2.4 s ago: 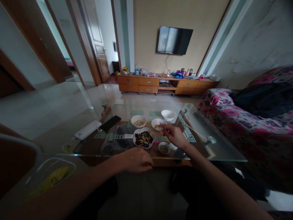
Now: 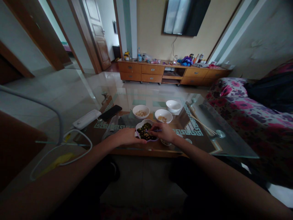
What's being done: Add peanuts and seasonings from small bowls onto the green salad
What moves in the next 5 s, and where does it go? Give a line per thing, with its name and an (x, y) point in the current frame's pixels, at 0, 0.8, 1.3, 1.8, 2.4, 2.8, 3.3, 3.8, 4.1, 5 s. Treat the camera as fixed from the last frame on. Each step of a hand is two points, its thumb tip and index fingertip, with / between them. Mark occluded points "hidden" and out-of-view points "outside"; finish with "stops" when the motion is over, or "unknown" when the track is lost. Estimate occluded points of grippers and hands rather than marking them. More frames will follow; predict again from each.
small purple-handled utensil: (153, 130) (153, 130) (153, 129) (169, 116) (163, 131) (159, 132) (156, 131) (162, 123) (173, 118) (155, 132)
right hand: (150, 132)/(151, 132) (150, 131)/(151, 132) (149, 131)/(150, 131) (163, 114)/(164, 116) (156, 134)/(160, 134) (155, 133)/(156, 134) (154, 133)/(154, 134) (158, 125)/(160, 126) (170, 117)/(172, 119) (152, 134)/(152, 133)

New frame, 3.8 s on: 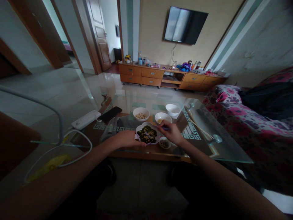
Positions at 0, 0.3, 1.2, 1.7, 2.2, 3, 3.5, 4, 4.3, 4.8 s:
small purple-handled utensil: (162, 126) (172, 121) (154, 134) (154, 134) (155, 135) (153, 135) (152, 136) (152, 135) (158, 128) (171, 122)
right hand: (158, 127)/(160, 129) (169, 120)/(172, 122) (152, 136)/(152, 136) (151, 136)/(151, 136) (151, 136)/(151, 136) (150, 136)/(149, 136) (149, 137)/(149, 137) (149, 137)/(149, 137) (154, 129)/(155, 130) (165, 122)/(167, 124)

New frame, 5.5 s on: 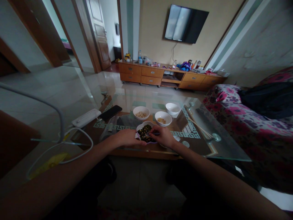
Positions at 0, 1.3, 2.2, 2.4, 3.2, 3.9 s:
small purple-handled utensil: (153, 133) (156, 130) (152, 132) (152, 132) (172, 121) (155, 134)
right hand: (150, 134)/(150, 134) (152, 131)/(152, 132) (149, 133)/(148, 133) (148, 133)/(148, 133) (169, 119)/(171, 121) (151, 136)/(151, 136)

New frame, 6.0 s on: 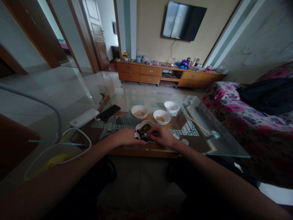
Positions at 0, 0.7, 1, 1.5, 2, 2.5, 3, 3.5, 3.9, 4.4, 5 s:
small purple-handled utensil: (152, 133) (152, 134) (152, 134) (152, 134) (152, 134) (152, 134) (152, 134) (163, 123) (171, 118) (157, 131) (158, 130)
right hand: (149, 136)/(149, 136) (149, 137)/(149, 137) (149, 136)/(149, 136) (150, 137)/(149, 137) (150, 137)/(149, 137) (150, 137)/(149, 137) (150, 137)/(149, 137) (158, 122)/(158, 124) (168, 118)/(169, 120) (153, 132)/(153, 132) (153, 131)/(153, 132)

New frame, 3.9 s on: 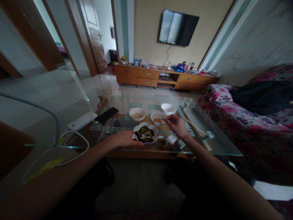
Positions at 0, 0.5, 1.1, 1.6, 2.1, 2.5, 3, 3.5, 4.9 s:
small purple-handled utensil: (168, 120) (154, 132) (155, 131) (154, 132) (153, 132) (153, 132) (158, 125) (161, 126) (154, 131)
left hand: (144, 145)/(139, 139) (145, 146)/(139, 140) (140, 146)/(134, 141) (141, 146)/(135, 140) (141, 146)/(135, 141) stops
right hand: (165, 120)/(166, 121) (150, 133)/(150, 133) (151, 133)/(151, 133) (151, 135)/(151, 134) (150, 134)/(150, 134) (150, 135)/(149, 135) (154, 126)/(154, 127) (157, 126)/(157, 127) (152, 133)/(151, 134)

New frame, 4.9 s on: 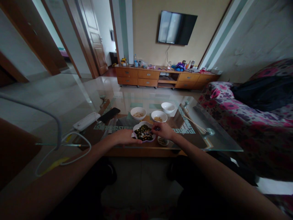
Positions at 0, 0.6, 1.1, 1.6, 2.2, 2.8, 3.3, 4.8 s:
small purple-handled utensil: (155, 129) (158, 125) (154, 129) (154, 129) (154, 130) (156, 127) (166, 119) (154, 129)
right hand: (153, 131)/(152, 131) (154, 126)/(155, 127) (152, 131)/(152, 132) (151, 132)/(151, 132) (152, 132)/(152, 133) (153, 129)/(154, 130) (163, 119)/(164, 120) (151, 131)/(151, 131)

